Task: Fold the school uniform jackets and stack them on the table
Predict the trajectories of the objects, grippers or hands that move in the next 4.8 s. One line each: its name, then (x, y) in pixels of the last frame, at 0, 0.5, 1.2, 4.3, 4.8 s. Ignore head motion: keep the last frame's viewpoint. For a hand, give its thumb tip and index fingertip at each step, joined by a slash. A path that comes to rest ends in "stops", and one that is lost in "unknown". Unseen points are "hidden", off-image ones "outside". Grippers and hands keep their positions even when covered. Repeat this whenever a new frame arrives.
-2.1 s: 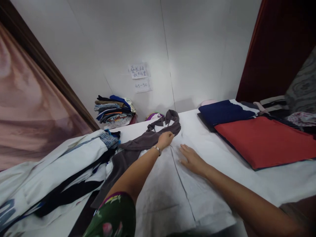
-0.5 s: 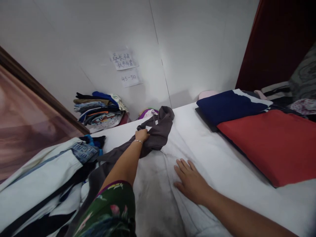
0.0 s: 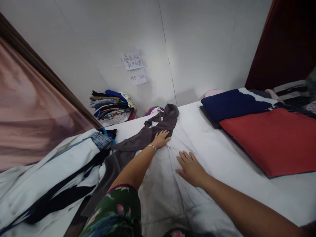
white and dark gray hooded jacket: (159, 166) (157, 167) (157, 165) (157, 166) (167, 162)
left hand: (170, 138)/(170, 133) (138, 140)/(137, 138) (123, 147)/(118, 145) (195, 192)/(198, 178) (162, 142)/(163, 143)

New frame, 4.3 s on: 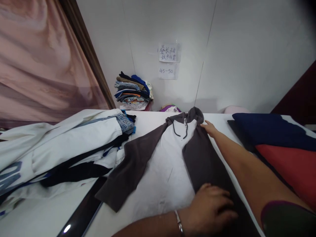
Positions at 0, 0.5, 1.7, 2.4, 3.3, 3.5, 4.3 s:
white and dark gray hooded jacket: (175, 168) (183, 167) (185, 168) (188, 177) (185, 179) (186, 180) (191, 174)
left hand: (238, 221)/(240, 204) (187, 145)/(186, 146) (185, 148)/(185, 146) (186, 147)/(185, 145) (179, 153)/(183, 146) (178, 155)/(183, 149) (189, 162)/(191, 158)
right hand: (200, 125)/(203, 120) (200, 125)/(200, 119) (189, 132)/(190, 128) outside/(235, 215) outside outside outside/(225, 210)

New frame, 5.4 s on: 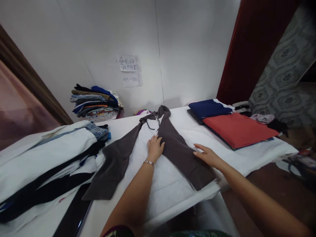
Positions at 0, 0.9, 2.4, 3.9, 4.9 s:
white and dark gray hooded jacket: (165, 151) (167, 153) (167, 153) (160, 155) (165, 156)
left hand: (163, 143)/(162, 139) (164, 144)/(162, 140) (163, 144)/(163, 140) (117, 158)/(112, 157) (134, 175)/(130, 167)
right hand: (193, 152)/(192, 144) (184, 136)/(180, 132) (173, 149)/(173, 141) (174, 156)/(172, 148) (182, 143)/(178, 135)

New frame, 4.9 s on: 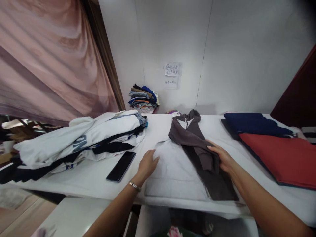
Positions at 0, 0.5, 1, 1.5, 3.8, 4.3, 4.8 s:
white and dark gray hooded jacket: (187, 153) (186, 147) (196, 147) (198, 144) (191, 149) stops
left hand: (158, 157)/(157, 150) (159, 163)/(159, 158) (206, 168)/(206, 163) (200, 159)/(203, 153) (174, 130)/(182, 134) (179, 131)/(182, 132) (180, 135)/(183, 134)
right hand: (207, 147)/(204, 139) (196, 112)/(193, 100) (219, 94)/(219, 84) (220, 94)/(214, 86) unknown

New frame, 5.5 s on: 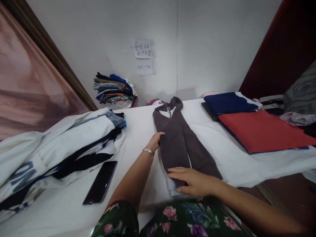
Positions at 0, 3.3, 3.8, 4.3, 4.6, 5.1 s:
right hand: (179, 193)/(166, 177) (178, 151)/(177, 141) (178, 150)/(178, 141) (182, 133)/(181, 129) (175, 122)/(179, 121) (179, 123)/(182, 128)

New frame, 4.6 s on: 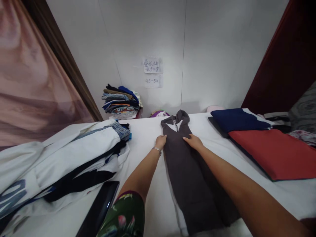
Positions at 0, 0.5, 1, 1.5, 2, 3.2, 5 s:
white and dark gray hooded jacket: (186, 162) (187, 160) (187, 160) (189, 158) (192, 162) (163, 166) (187, 167)
left hand: (166, 135)/(166, 138) (169, 129)/(168, 129) (169, 129)/(167, 127) (177, 155)/(178, 159) (195, 192)/(196, 184) (128, 207)/(126, 193) unknown
right hand: (184, 137)/(188, 135) (188, 137)/(190, 143) (189, 139)/(190, 143) (195, 144)/(195, 140) (226, 183)/(223, 169) (192, 129)/(193, 129) (270, 124)/(272, 121)

